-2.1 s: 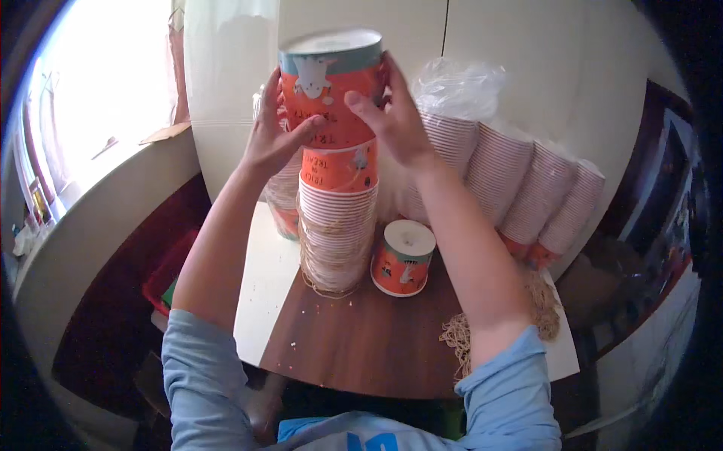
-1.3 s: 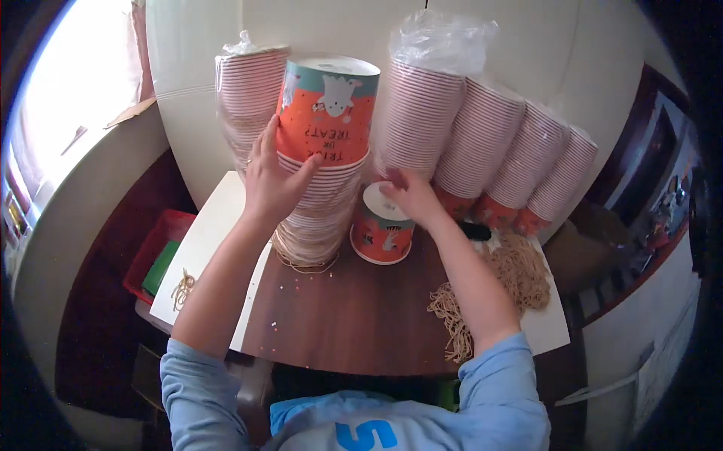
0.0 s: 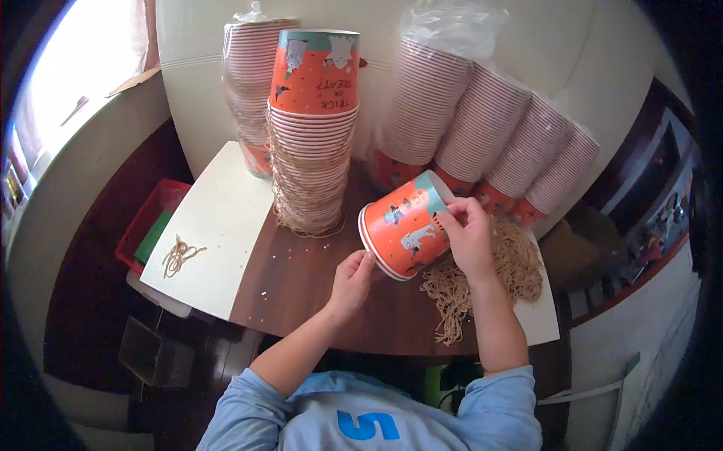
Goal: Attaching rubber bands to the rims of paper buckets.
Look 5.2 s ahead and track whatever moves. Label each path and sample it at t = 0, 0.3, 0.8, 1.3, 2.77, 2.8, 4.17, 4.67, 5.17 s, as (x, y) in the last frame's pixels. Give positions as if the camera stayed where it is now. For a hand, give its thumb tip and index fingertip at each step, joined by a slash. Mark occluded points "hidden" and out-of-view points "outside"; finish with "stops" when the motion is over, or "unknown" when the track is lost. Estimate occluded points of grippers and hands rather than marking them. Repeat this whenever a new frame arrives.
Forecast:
orange Halloween paper bucket: (408, 223) (416, 217) (506, 199) (354, 295) (361, 291) stops
orange Halloween paper bucket: (378, 259) (380, 255) (399, 212) (405, 207) stops
tan elastic string: hidden hidden hidden hidden (421, 251) (421, 256) (365, 326) (368, 329) (366, 343)
left hand: (370, 253)/(382, 255) (362, 258)/(371, 261) (368, 225)/(373, 230) (325, 263)/(334, 255) (417, 274)/(421, 292) (411, 284)/(416, 308) (352, 311)/(363, 335) (356, 327)/(361, 344) (358, 339)/(361, 345)
right hand: (440, 212)/(449, 211) (450, 203)/(457, 202) (550, 224)/(539, 210) (399, 299)/(390, 301) (443, 230)/(438, 236) (450, 229)/(446, 234) (379, 327)/(376, 319) (381, 327)/(377, 322) (372, 339)/(370, 329)

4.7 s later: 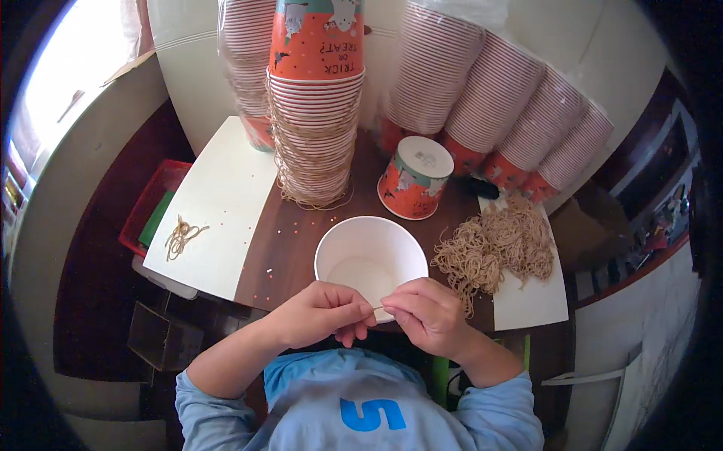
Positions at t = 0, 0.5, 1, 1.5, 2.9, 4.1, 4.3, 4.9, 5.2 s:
orange Halloween paper bucket: (371, 264) (371, 264) (371, 264) (371, 264) (358, 279) (356, 298) (357, 299) (361, 301) (362, 307)
tan elastic string: (378, 308) (377, 323) (374, 320) (377, 328) hidden hidden hidden hidden hidden
left hand: (367, 306)/(371, 324) (368, 319)/(372, 325) (364, 310)/(373, 328) (361, 349)/(371, 335) (310, 250)/(311, 245) (330, 253)/(339, 247) (338, 252)/(341, 250) (345, 254)/(341, 249) (337, 261)/(336, 256)
right hand: (393, 306)/(389, 301) (383, 319)/(381, 308) (388, 324)/(386, 313) (386, 337)/(388, 328) (402, 262)/(405, 261) (404, 275)/(407, 275) (403, 276)/(407, 276) (406, 281)/(408, 279) (405, 283)/(406, 279)

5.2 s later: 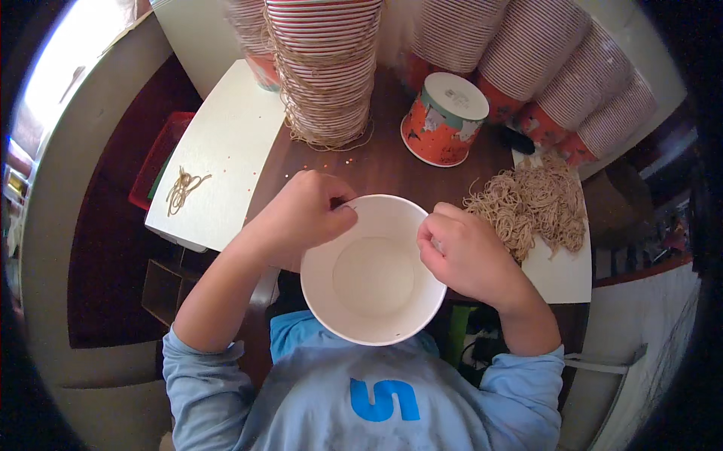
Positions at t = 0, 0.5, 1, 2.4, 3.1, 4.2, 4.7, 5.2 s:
orange Halloween paper bucket: (374, 269) (371, 269) (397, 247) (393, 211) (396, 214) (400, 202) stops
tan elastic string: hidden hidden hidden (441, 194) (446, 191) (409, 191) (419, 196) (380, 265)
left hand: (348, 211)/(348, 204) (352, 212)/(345, 204) (350, 213)/(337, 207) (319, 215)/(325, 209) (330, 223)/(327, 215) (319, 236)/(319, 222) (354, 247)/(354, 243) (346, 279)/(347, 285)
right hand: (428, 241)/(430, 237) (426, 242)/(428, 238) (416, 202)/(421, 197) (347, 204)/(351, 203) (344, 211)/(346, 211) (411, 192)/(411, 183) (478, 151)/(475, 136) (409, 286)/(408, 213)

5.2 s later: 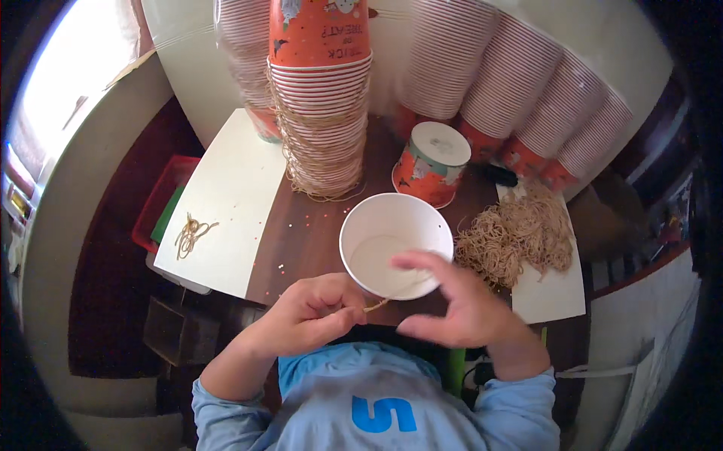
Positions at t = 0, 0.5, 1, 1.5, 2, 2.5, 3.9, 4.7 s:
tan elastic string: (382, 302) (358, 320) (377, 320) (388, 337) (390, 334) (395, 325) (395, 312) (395, 316)
left hand: (354, 315)/(355, 320) (331, 309)/(344, 311) (361, 325)/(368, 332) (377, 336)/(384, 334) (383, 328)/(396, 320) (375, 334)/(383, 342) (379, 341)/(382, 338) (379, 327)/(388, 342)
right hand: (407, 318)/(403, 258) (381, 319)/(378, 312) (399, 320)/(394, 314) (390, 337)/(380, 318) (402, 329)/(400, 322) (405, 319)/(399, 309) (396, 334)/(395, 328) (401, 334)/(398, 327)

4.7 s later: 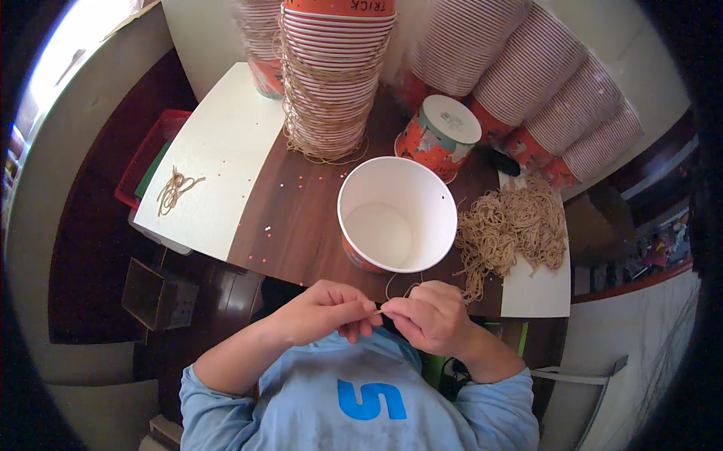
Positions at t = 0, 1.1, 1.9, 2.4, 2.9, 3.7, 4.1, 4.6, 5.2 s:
orange Halloween paper bucket: (396, 215) (396, 215) (396, 220) (395, 222) (395, 222) (399, 221) (397, 220) (398, 210) (387, 187)
tan elastic string: (389, 293) (392, 286) (418, 284) (420, 281) (418, 280) (420, 281) (420, 281) (339, 266) (368, 261)
left hand: (370, 304)/(378, 321) (366, 326)/(373, 313) (343, 204)/(335, 199) (319, 215)/(323, 217) (323, 229)/(326, 225) (329, 245)/(330, 234) (327, 246)/(325, 246) (328, 292)/(329, 295) (366, 293)/(363, 290)
right hand: (393, 313)/(392, 306) (390, 317)/(390, 310) (368, 231)/(365, 228) (358, 227)/(357, 228) (353, 229)/(351, 230) (350, 231)/(349, 232) (371, 237)/(356, 214) (394, 288)/(390, 277) (375, 286)/(377, 280)

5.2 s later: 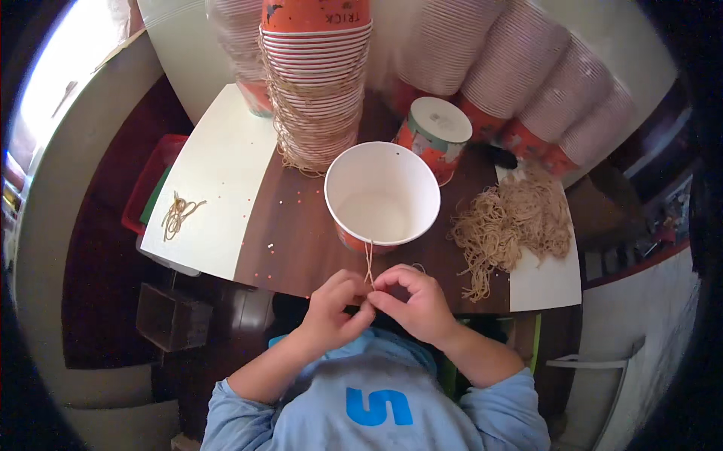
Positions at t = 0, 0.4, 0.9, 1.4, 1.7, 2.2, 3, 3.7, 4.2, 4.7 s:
orange Halloween paper bucket: (382, 196) (383, 199) (370, 193) (316, 200) (318, 201) (319, 198) (320, 202) stops
tan elastic string: (369, 271) (372, 270) (354, 253) (344, 259) (342, 265) (338, 258) (341, 260) (346, 259) stops
left hand: (370, 302)/(367, 299) (362, 282)/(369, 262) (351, 262)/(352, 261) (339, 268)/(341, 265) (334, 270)/(335, 266) (340, 282)/(334, 265) (333, 271)/(328, 267) (347, 268)/(347, 256) (333, 263)/(339, 267) (332, 266)/(336, 272)
right hand: (379, 294)/(380, 288) (376, 293)/(378, 288) (367, 256)/(367, 247) (356, 256)/(342, 254) (355, 258)/(342, 260) (352, 254)/(343, 258) (356, 257)/(350, 250) (350, 268)/(347, 265) (356, 260)/(355, 260) (358, 252)/(357, 253)

